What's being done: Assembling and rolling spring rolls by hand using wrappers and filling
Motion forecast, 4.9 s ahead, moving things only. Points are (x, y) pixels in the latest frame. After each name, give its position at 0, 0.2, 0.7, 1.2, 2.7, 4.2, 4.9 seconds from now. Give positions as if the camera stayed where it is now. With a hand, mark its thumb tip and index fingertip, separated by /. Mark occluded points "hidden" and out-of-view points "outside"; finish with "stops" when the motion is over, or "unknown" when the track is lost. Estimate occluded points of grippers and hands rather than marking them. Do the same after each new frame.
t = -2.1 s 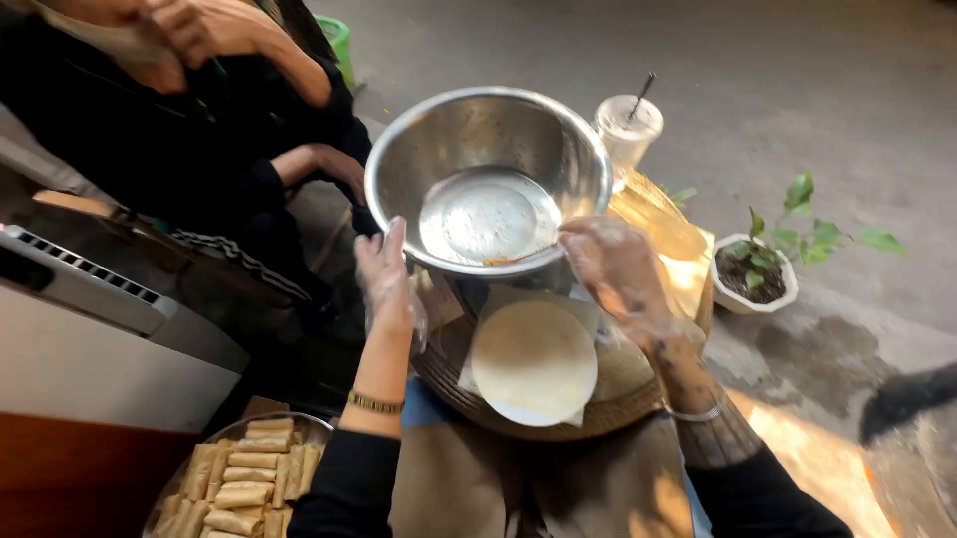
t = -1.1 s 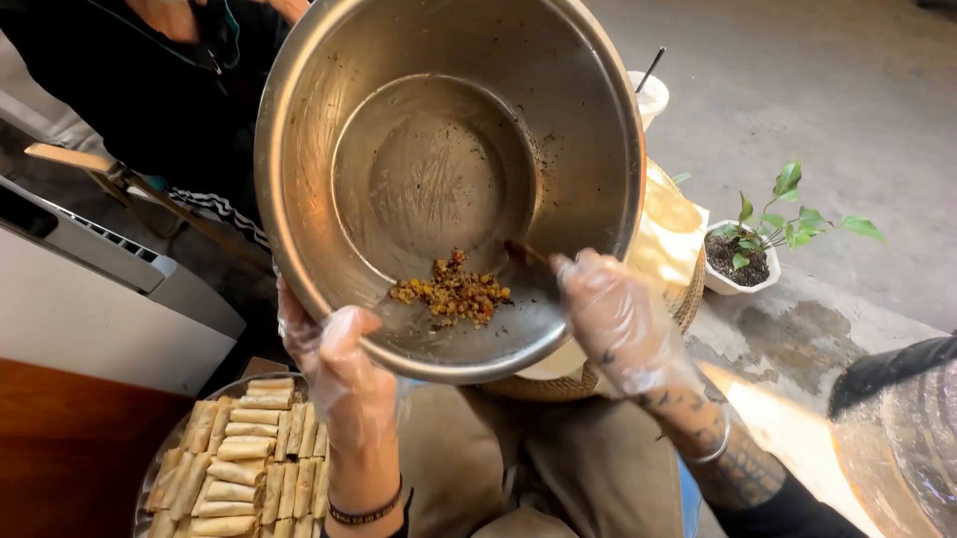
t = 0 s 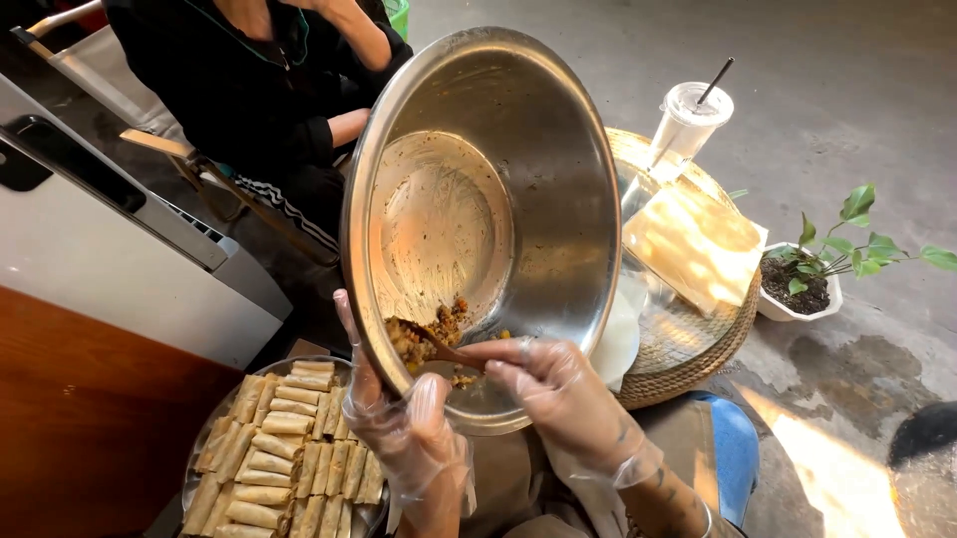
large steel mixing bowl: (478, 232) (481, 238) (464, 245) (441, 267) (553, 154) (570, 165) (570, 165)
small wooden spoon: (446, 351) (465, 346) (562, 314) (637, 327) (584, 195) (580, 226) (580, 226)
portion of minced filling: (410, 341) (417, 331) (524, 296) (608, 317) (585, 336) (571, 334) (574, 333)
left hand: (432, 395)/(350, 310) (440, 395)/(344, 302) (403, 380)/(362, 312) (333, 428)/(318, 414) (463, 172)/(435, 170) (578, 360)/(578, 309) (573, 336)/(575, 327)
right hand: (487, 373)/(459, 356) (501, 358)/(477, 344) (600, 333)/(576, 317) (662, 344)/(645, 329) (622, 203)/(605, 209) (573, 345)/(582, 307) (572, 335)/(574, 324)

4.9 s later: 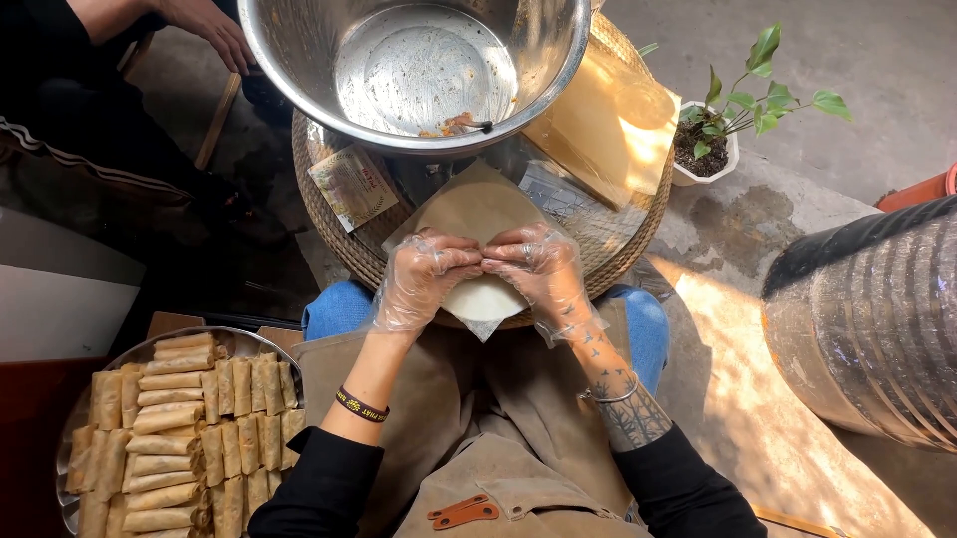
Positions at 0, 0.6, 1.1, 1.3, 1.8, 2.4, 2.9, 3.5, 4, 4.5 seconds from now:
left hand: (483, 267)/(484, 257) (474, 277)/(478, 242) (482, 273)/(479, 242) (472, 261)/(466, 259) (446, 244)/(421, 223) (451, 249)/(421, 209) (473, 252)/(456, 211) (495, 194)/(492, 207) (469, 244)/(466, 232) (474, 285)/(473, 243)
right hand: (482, 267)/(483, 254) (499, 273)/(501, 247) (499, 277)/(507, 240) (505, 264)/(506, 254) (523, 259)/(523, 238) (502, 236)/(499, 231) (494, 238)/(502, 251) (505, 247)/(510, 251) (507, 250)/(508, 249) (514, 252)/(517, 253)

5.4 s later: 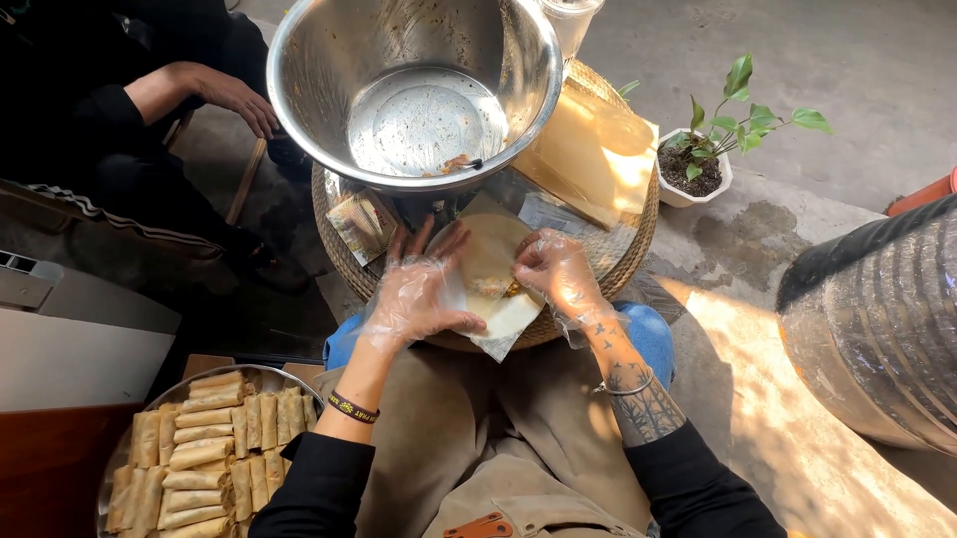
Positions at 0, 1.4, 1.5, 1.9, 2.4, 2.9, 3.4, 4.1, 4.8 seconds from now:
spring roll wrapper / spring roll: (493, 278) (491, 277) (491, 276) (491, 276) (490, 277) (488, 261) stops
left hand: (494, 329)/(466, 233) (488, 297)/(478, 270) (490, 299)/(484, 275) (490, 301)/(484, 286) (494, 348)/(482, 302) (473, 291)/(472, 295) (471, 294)/(478, 292) (474, 273)/(453, 258) (483, 290)/(485, 274)
right hand: (514, 271)/(518, 270) (480, 263)/(487, 266) (482, 264)/(488, 267) (495, 247)/(496, 236) (520, 302)/(505, 278) (501, 317)/(500, 253) (503, 285)/(504, 291) (504, 272)/(509, 271) (488, 297)/(494, 277)

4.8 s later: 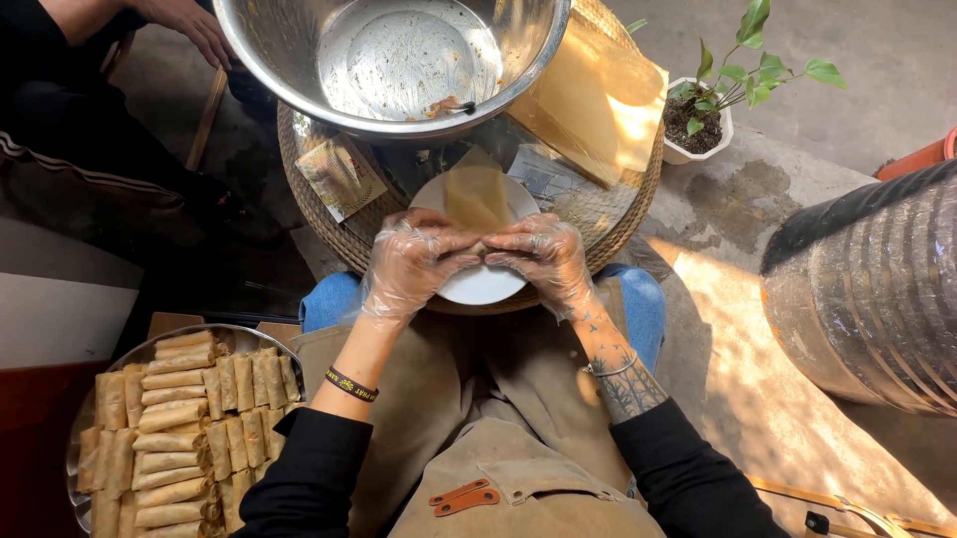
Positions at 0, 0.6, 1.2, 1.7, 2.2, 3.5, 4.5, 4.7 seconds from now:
left hand: (473, 255)/(476, 236) (464, 219)/(456, 220) (478, 252)/(477, 238) (469, 239)/(460, 240) (478, 236)/(483, 231) (481, 238)/(485, 229) (481, 235)/(475, 226) (481, 240)/(475, 235)
right hand: (480, 263)/(487, 241) (486, 220)/(494, 224) (487, 256)/(490, 241) (485, 236)/(490, 232) (499, 235)/(506, 224) (480, 238)/(485, 225) stops

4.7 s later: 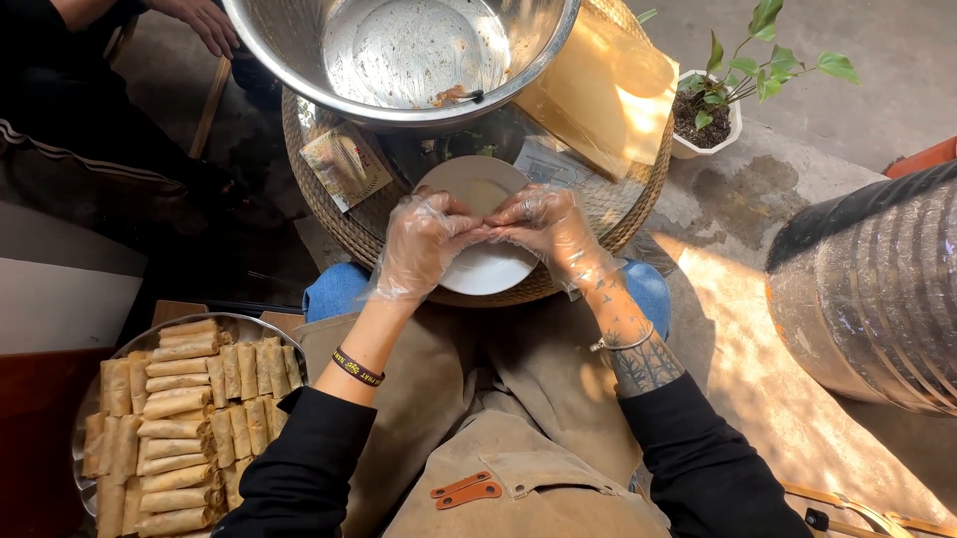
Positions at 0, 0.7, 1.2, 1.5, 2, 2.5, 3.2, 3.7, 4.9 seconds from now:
spring roll wrapper / spring roll: (486, 215) (488, 216) (487, 224) (483, 221) (490, 216) (476, 197) (371, 345) (343, 489) (109, 392)
left hand: (488, 232)/(482, 227) (483, 224)/(482, 217) (485, 224)/(475, 221) (487, 233)/(481, 223) (485, 222)/(485, 221) (466, 184)/(463, 188) (395, 345)/(395, 335) (347, 502)/(344, 484) (182, 397)/(181, 382)
right hand: (485, 236)/(490, 222) (486, 224)/(490, 211) (488, 241)/(499, 237) (484, 223)/(494, 220) (490, 223)/(491, 210) (489, 212)/(490, 203) (381, 378)/(387, 360) (355, 496)/(348, 481) (391, 420)/(382, 416)

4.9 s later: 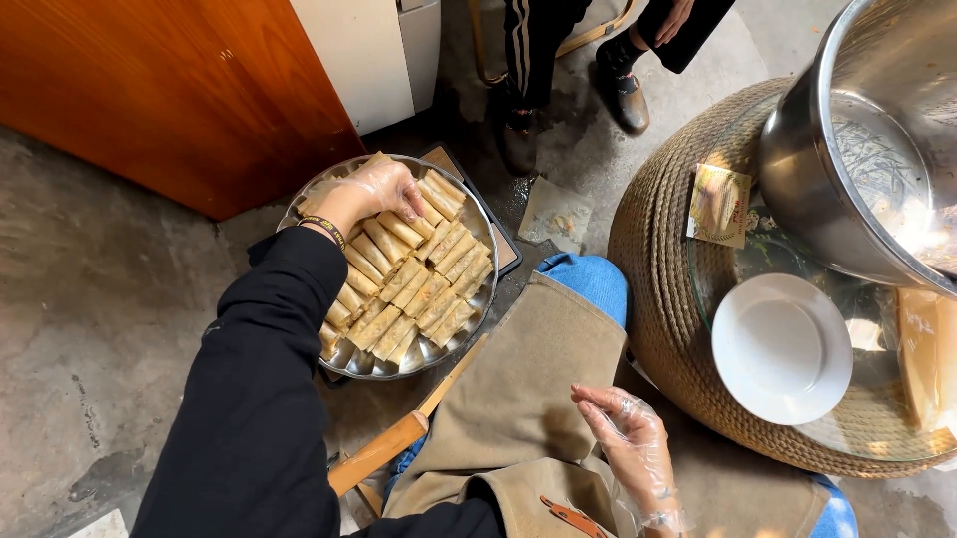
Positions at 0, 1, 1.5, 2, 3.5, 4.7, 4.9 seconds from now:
thin pale yellow wrapper sheet: hidden hidden outside outside outside (819, 384) (795, 394)
left hand: (412, 224)/(420, 214) (435, 190)/(437, 187) unknown
right hand: (581, 406)/(572, 394) (673, 423)/(666, 406) outside outside (920, 476)/(910, 455) (795, 446)/(804, 435) (778, 435)/(778, 435)

